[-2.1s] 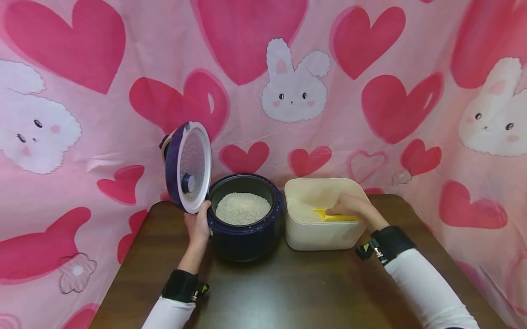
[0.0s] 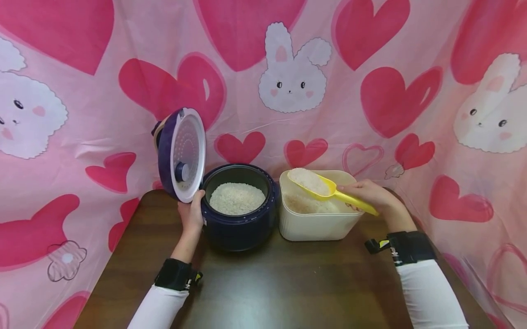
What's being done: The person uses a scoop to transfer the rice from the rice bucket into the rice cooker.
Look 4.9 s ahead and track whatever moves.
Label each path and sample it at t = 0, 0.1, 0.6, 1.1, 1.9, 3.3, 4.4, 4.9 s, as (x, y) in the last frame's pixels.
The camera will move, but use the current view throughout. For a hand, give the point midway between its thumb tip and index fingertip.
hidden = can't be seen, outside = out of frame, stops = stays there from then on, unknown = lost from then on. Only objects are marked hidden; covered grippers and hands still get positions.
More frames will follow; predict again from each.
yellow plastic scoop: (327, 188) (325, 188) (307, 181) (281, 176) (264, 181) (268, 171) (275, 181) (313, 208)
right hand: (344, 197) (343, 197) (323, 188) (295, 181) (276, 186) (278, 178) (290, 191) (331, 220)

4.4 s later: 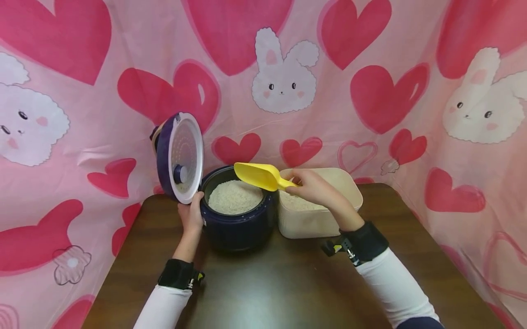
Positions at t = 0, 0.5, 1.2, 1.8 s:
yellow plastic scoop: (270, 179) (307, 204) (325, 258) (320, 269)
right hand: (285, 188) (324, 215) (339, 276) (338, 294)

